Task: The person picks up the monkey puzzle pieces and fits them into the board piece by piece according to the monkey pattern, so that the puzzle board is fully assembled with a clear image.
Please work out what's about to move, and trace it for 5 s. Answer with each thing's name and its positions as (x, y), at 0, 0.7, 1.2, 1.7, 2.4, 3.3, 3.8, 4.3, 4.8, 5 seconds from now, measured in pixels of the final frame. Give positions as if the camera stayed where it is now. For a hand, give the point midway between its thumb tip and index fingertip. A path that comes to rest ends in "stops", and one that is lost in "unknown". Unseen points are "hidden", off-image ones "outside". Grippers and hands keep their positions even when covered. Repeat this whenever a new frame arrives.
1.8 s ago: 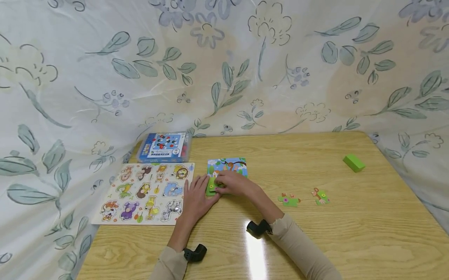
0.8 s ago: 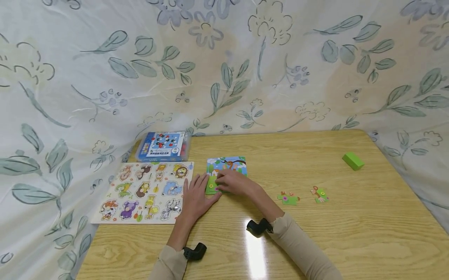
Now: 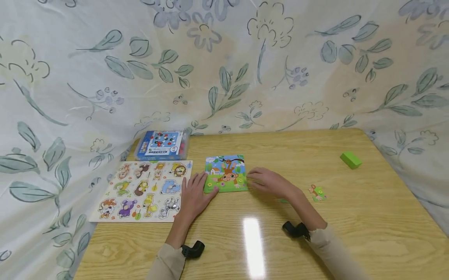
green edge puzzle piece with pink flower: (283, 201) (285, 200) (287, 200) (287, 200) (285, 199) (257, 193) (223, 183) stops
right hand: (250, 182) (278, 202) (284, 202) (288, 202) (286, 202) (258, 193) (226, 183) stops

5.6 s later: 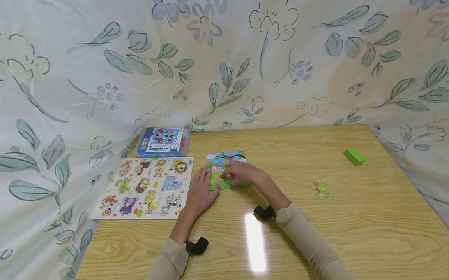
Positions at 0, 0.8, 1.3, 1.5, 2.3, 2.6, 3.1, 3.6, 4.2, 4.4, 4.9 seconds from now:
green corner puzzle piece with monkey ear: (321, 190) (321, 190) (321, 190) (321, 190) (318, 189) (313, 189) (313, 189) (313, 188) (307, 185) (303, 184) (296, 187)
right hand: (227, 182) (253, 168) (308, 175) (323, 184) (315, 188) (313, 190) (313, 190) (313, 190) (306, 188) (303, 187) (296, 189)

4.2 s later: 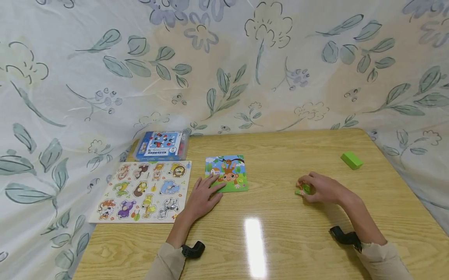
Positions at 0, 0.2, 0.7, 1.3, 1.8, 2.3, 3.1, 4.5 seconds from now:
green corner puzzle piece with monkey ear: (303, 189) (300, 188) (292, 190) (254, 185) (238, 181) stops
right hand: (302, 192) (299, 191) (293, 192) (255, 188) (238, 185) stops

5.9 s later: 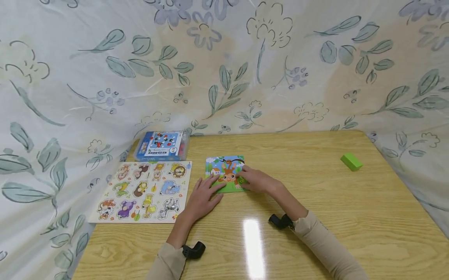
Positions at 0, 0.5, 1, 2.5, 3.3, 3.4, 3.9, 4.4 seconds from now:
right hand: (240, 183) (240, 183) (240, 183) (242, 178) (244, 159) (246, 155) (252, 150) unknown

